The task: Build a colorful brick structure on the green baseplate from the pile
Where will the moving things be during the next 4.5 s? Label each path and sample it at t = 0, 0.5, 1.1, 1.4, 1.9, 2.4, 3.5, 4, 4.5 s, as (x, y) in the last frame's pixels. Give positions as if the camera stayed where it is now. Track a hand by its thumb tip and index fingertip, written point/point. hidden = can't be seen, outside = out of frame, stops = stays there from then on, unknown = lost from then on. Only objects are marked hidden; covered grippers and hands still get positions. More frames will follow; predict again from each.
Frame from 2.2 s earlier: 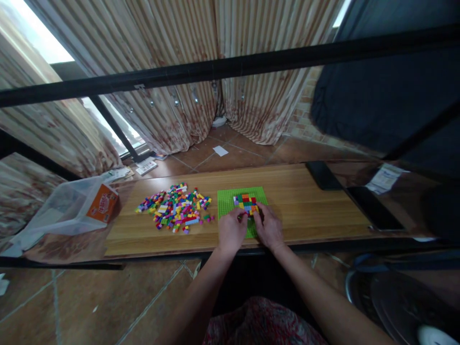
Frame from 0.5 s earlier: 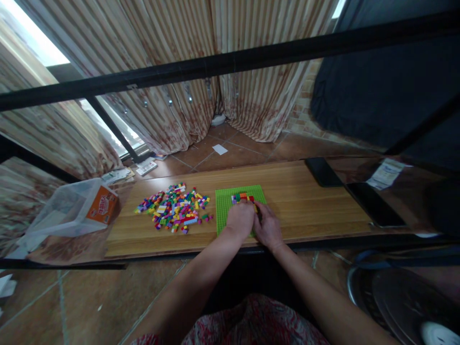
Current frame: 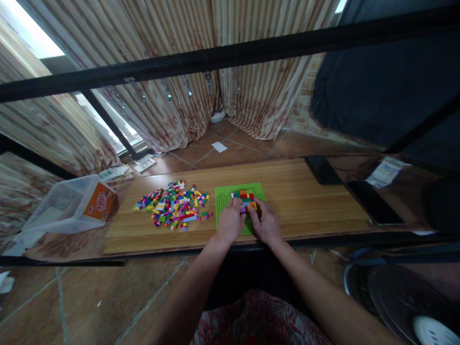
green baseplate with colorful brick structure: (241, 208) (241, 208) (242, 210) (256, 205) (248, 200) (249, 204) stops
left hand: (243, 215)/(243, 206) (241, 217)/(243, 209) (200, 243)/(200, 239) (179, 254)/(179, 250) (162, 243)/(161, 237) (143, 225)/(142, 216) (145, 223)/(149, 218) stops
right hand: (251, 209)/(253, 200) (248, 206)/(252, 197) (230, 209)/(250, 191) (257, 207)/(248, 187) (258, 201)/(237, 186) (250, 207)/(243, 193) (164, 215)/(166, 215) (181, 220)/(185, 216) (243, 209)/(243, 207)

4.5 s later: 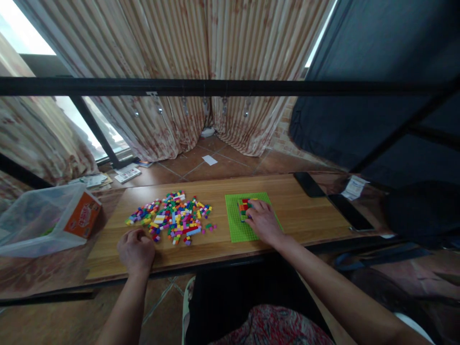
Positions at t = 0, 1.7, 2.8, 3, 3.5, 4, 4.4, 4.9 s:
right hand: (247, 219)/(247, 217) (259, 193)/(265, 190) (249, 180)/(247, 177) (239, 203)/(242, 195) (202, 234)/(198, 230) (201, 227)/(199, 226) (163, 224)/(155, 222) (165, 225)/(162, 221)

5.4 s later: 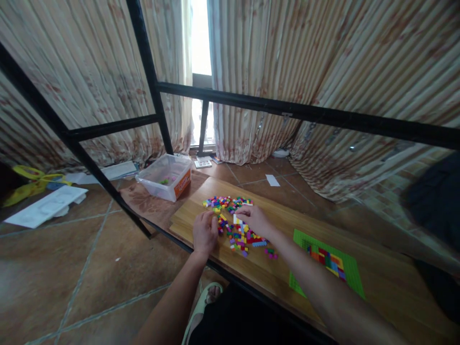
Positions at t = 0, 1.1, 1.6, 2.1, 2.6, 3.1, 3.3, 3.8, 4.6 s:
white rectangular brick: (238, 218) (257, 238) (254, 242) (257, 249) hidden hidden hidden hidden hidden
left hand: (215, 219)/(217, 215) (267, 239)/(259, 250) (262, 244)/(260, 256) (262, 249)/(257, 263) (239, 217)/(236, 223) (224, 216)/(225, 214) (220, 221)/(222, 217) (222, 226)/(225, 219) (242, 225)/(245, 225)
right hand: (237, 217)/(234, 217) (265, 231)/(259, 244) (267, 235)/(260, 246) (263, 242)/(258, 258) (255, 211)/(253, 216) (249, 206)/(244, 203) (245, 207)/(242, 207) (241, 221)/(239, 217) (250, 223)/(246, 220)

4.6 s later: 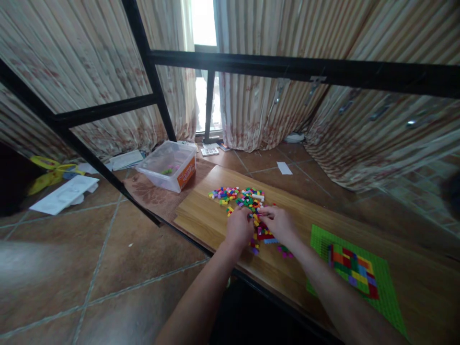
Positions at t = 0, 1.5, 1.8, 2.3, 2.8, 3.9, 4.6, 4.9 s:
left hand: (251, 219)/(255, 219) (236, 208)/(240, 217) (241, 212)/(244, 224) (242, 205)/(246, 217) (225, 205)/(230, 203) (251, 221)/(246, 219) (246, 221)/(243, 220) (233, 208)/(239, 208)
right hand: (261, 216)/(256, 213) (238, 211)/(237, 212) (247, 212)/(245, 217) (251, 211)/(248, 210) (260, 211)/(253, 211) (252, 217)/(251, 222) (252, 218)/(252, 224) (257, 213)/(253, 213)

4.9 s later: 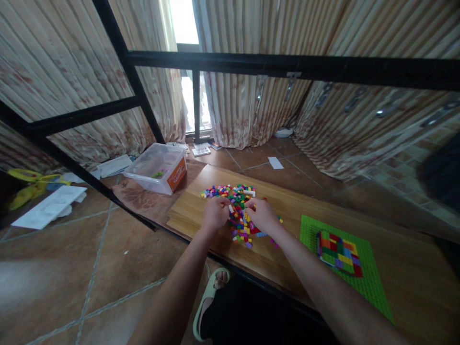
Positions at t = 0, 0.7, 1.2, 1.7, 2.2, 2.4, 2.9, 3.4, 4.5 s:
left hand: (225, 206)/(230, 205) (240, 202)/(239, 204) (247, 216)/(241, 212) (222, 206)/(226, 208) (215, 202)/(221, 199) (223, 201)/(225, 201) (244, 219)/(243, 217) (240, 219)/(239, 227) (206, 202)/(209, 199)
right hand: (248, 208)/(244, 208) (243, 202)/(241, 201) (244, 210)/(244, 213) (245, 204)/(242, 207) (248, 206)/(242, 209) (243, 205)/(240, 206) (240, 217)/(240, 219) (243, 222)/(241, 229) (250, 208)/(244, 209)

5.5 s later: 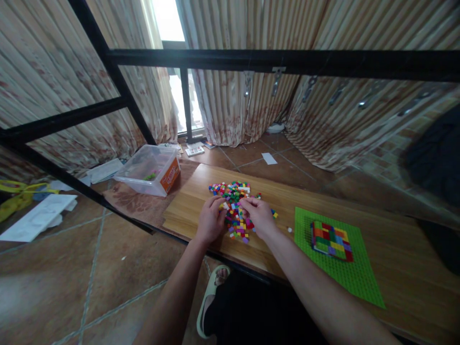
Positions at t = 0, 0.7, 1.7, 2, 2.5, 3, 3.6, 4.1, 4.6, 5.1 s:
left hand: (225, 210)/(228, 201) (238, 209)/(237, 210) (237, 208)/(235, 211) (223, 191)/(225, 200) (236, 197)/(238, 204) (235, 206)/(234, 211) (210, 206)/(216, 202) (219, 205)/(221, 205) (232, 225)/(229, 225) (238, 235)/(237, 238)
right hand: (240, 200)/(240, 204) (239, 202)/(239, 208) (239, 209)/(239, 210) (236, 195)/(238, 199) (237, 198)/(235, 197) (245, 202)/(244, 203) (236, 202)/(231, 201) (226, 207)/(225, 210) (234, 223)/(233, 224) (235, 230)/(238, 237)

